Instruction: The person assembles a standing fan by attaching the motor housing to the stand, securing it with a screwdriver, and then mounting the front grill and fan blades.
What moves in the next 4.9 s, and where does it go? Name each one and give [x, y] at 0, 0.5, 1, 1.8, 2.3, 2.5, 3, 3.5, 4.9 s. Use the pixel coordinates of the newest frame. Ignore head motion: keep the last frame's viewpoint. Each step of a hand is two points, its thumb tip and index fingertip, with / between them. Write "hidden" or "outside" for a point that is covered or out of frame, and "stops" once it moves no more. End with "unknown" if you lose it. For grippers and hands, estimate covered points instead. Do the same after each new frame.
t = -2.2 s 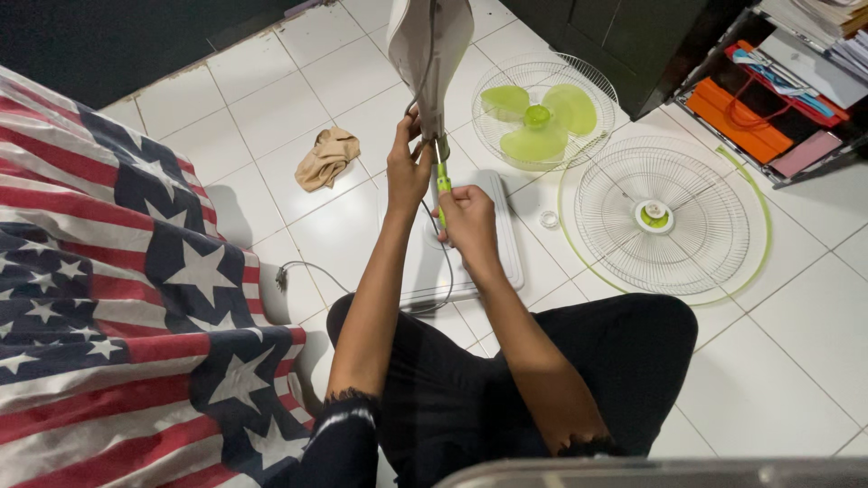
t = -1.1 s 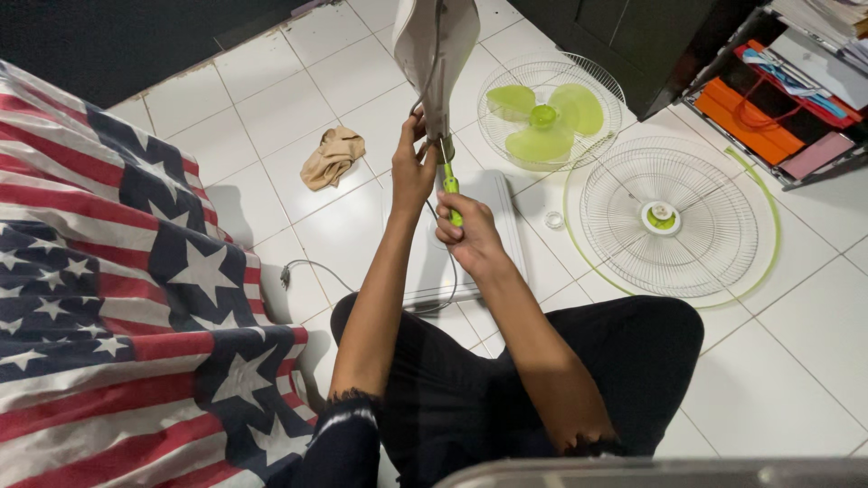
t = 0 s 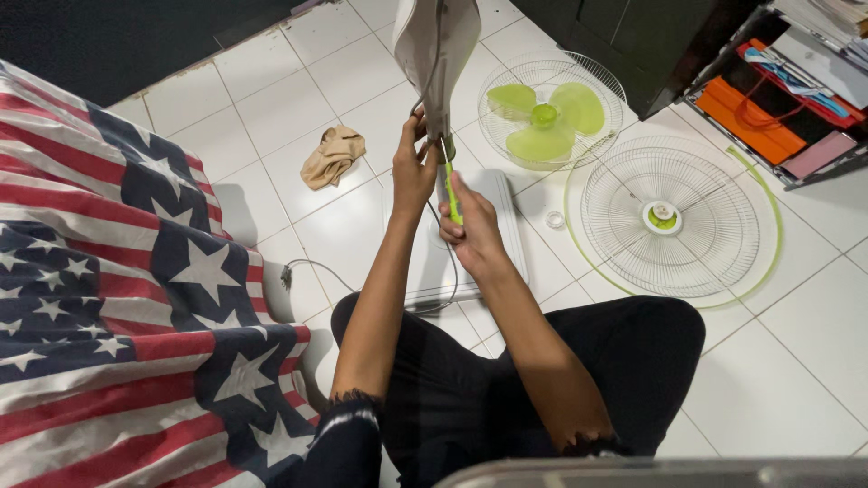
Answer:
left hand: [433, 145]/[420, 110] [433, 144]/[418, 109] [434, 143]/[419, 110] [433, 145]/[418, 112] [432, 144]/[420, 109] [436, 142]/[427, 110] [440, 141]/[435, 117] stops

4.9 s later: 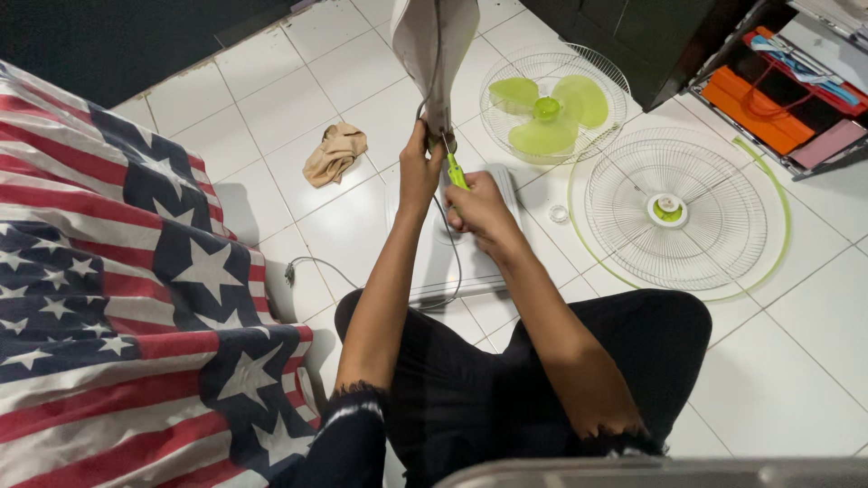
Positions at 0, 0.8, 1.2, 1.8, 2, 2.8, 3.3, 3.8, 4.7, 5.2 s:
green-handled screwdriver: [457, 176] [457, 173] [449, 176] [453, 170] [453, 172] [453, 173] [453, 174] [457, 172] [488, 178] [481, 173]
left hand: [441, 139]/[434, 120] [431, 130]/[439, 121] [435, 130]/[440, 121] [432, 130]/[439, 123] [432, 130]/[439, 123] [431, 131]/[438, 120] [435, 130]/[441, 122] [435, 132]/[442, 121] [414, 194]/[408, 193] [457, 169]/[443, 144]
right hand: [450, 185]/[453, 187] [451, 182]/[459, 188] [453, 179]/[437, 179] [444, 178]/[459, 187] [445, 171]/[450, 184] [447, 181]/[456, 188] [446, 175]/[454, 182] [458, 168]/[446, 176] [484, 189]/[485, 192] [478, 192]/[480, 175]

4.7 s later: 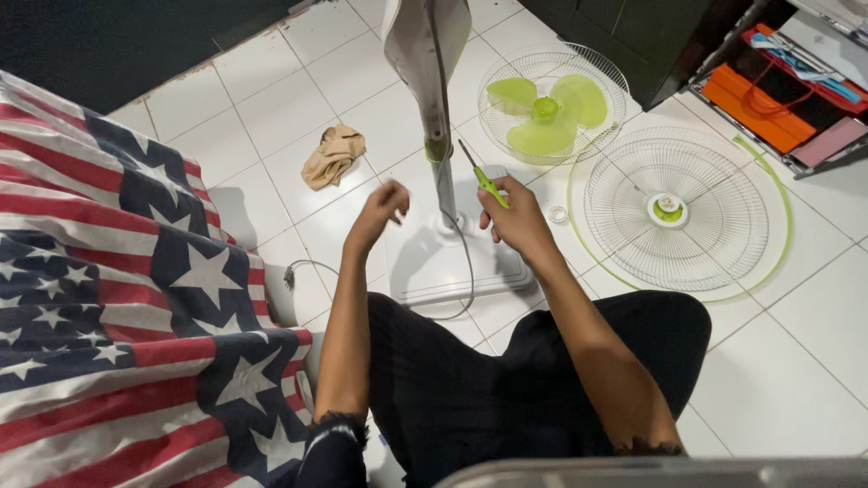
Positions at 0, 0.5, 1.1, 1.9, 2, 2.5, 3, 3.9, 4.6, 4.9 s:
green-handled screwdriver: [484, 179] [476, 175] [434, 150] [538, 102] [527, 127] [500, 170] [494, 162] [499, 161] [503, 157] [504, 156]
white fan stand with base and cord: [438, 148] [436, 145] [434, 142] [459, 144] stops
left hand: [411, 195]/[405, 195] [454, 170]/[441, 145] [446, 152]/[446, 143] [479, 147]/[462, 152] [479, 153]/[460, 151] [458, 161]/[452, 137] [460, 157]/[459, 147] [466, 150]/[452, 128] stops
right hand: [480, 191]/[481, 193] [473, 194]/[475, 177] [452, 166]/[443, 138] [546, 124]/[547, 102] [537, 146]/[542, 126] [501, 182]/[518, 169] [494, 175]/[510, 166] [492, 176]/[521, 179] [494, 162]/[522, 187] [497, 158]/[529, 191]

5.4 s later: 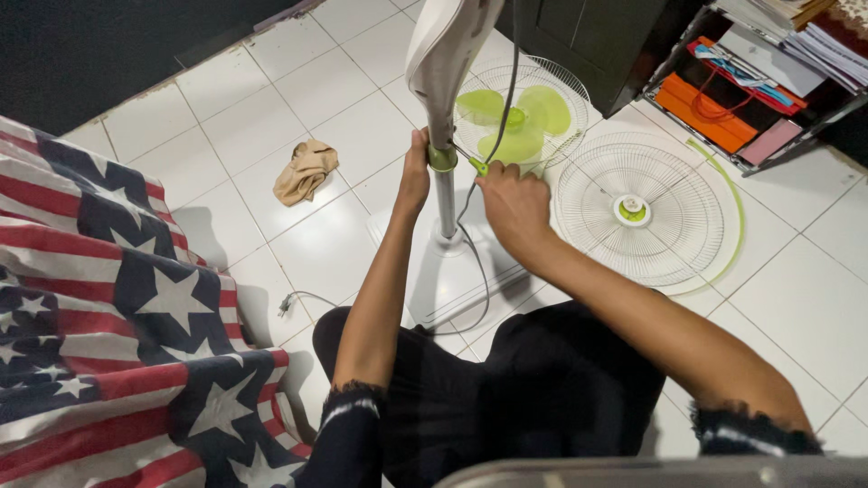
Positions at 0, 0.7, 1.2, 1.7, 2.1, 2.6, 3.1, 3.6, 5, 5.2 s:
green-handled screwdriver: [480, 167] [480, 171] [480, 167] [482, 170] [476, 166] [480, 168] [499, 175] [536, 274] stops
white fan stand with base and cord: [442, 157] [444, 159] [444, 157] [443, 158] [442, 154] [441, 157] [442, 153] [433, 159] [397, 135] [396, 134]
left hand: [412, 134]/[444, 131] [420, 126]/[449, 128] [420, 127]/[449, 126] [419, 128]/[447, 127] [416, 125]/[445, 124] [417, 126]/[444, 122] [426, 134]/[444, 129] [446, 246]/[418, 217] [442, 283]/[402, 249] [439, 281]/[399, 247]
right hand: [478, 185]/[501, 185] [471, 180]/[500, 198] [473, 171]/[507, 205] [474, 175]/[499, 193] [470, 183]/[496, 184] [469, 177]/[499, 198] [496, 194]/[524, 196] [530, 282]/[537, 278] [541, 283]/[543, 278] [545, 284]/[545, 279]

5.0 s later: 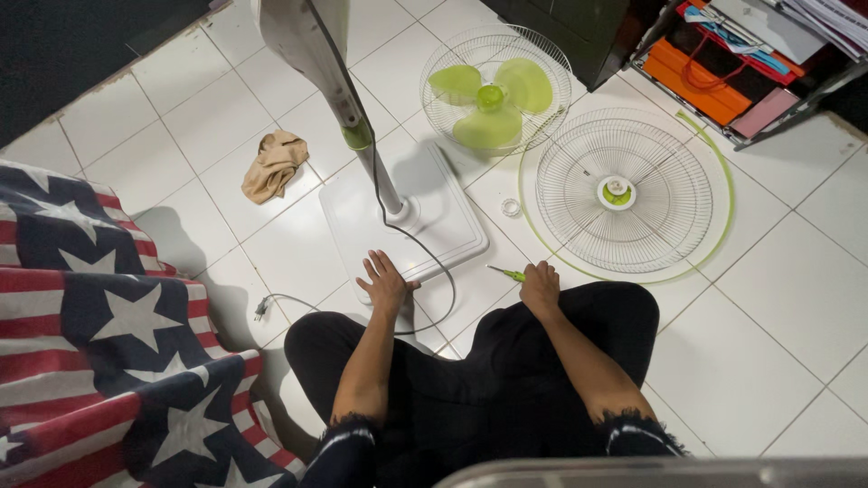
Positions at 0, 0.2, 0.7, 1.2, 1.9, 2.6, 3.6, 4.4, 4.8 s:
green three-blade fan propeller: [490, 98] [490, 98] [490, 98] [490, 98] [490, 98] [490, 98] [491, 95] [511, 123] [573, 173]
left hand: [421, 284]/[377, 251] [418, 283]/[375, 249] [422, 277]/[390, 254] [449, 263]/[443, 271] [470, 247]/[464, 223] [469, 256]/[457, 228] [469, 262]/[457, 227] [458, 208]/[464, 208] [479, 182]/[480, 177]
right hand: [525, 280]/[527, 275] [529, 281]/[529, 275] [518, 284]/[518, 275] [511, 274]/[518, 278] [515, 235]/[519, 236] [503, 138]/[502, 149] [497, 129]/[494, 139] [570, 190]/[564, 189] [652, 236]/[644, 233]

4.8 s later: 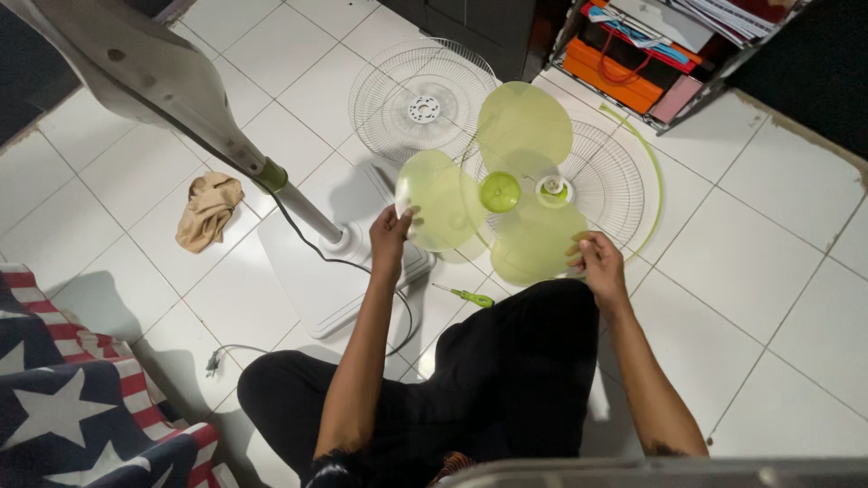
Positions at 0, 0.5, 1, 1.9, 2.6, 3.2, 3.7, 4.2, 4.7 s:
green three-blade fan propeller: [499, 191] [575, 186] [575, 198] stops
white wire rear fan grille: [423, 107] [423, 107] [423, 107] [423, 107] [431, 108] [416, 138] [523, 150] [544, 185] [531, 197]
left hand: [408, 212]/[411, 205] [411, 241]/[415, 230] [360, 251]/[365, 241] [191, 138]/[83, 82] [165, 150]/[130, 137] [281, 200]/[213, 201] [403, 227]/[353, 209] [402, 216]/[412, 209] [373, 229]/[383, 213]
right hand: [584, 242]/[576, 240] [610, 246]/[607, 241] [586, 242]/[586, 249] [445, 182]/[459, 165] [452, 159]/[452, 159] [472, 165]/[473, 165] [630, 206]/[649, 196] [695, 251]/[722, 232] [663, 250]/[653, 218]

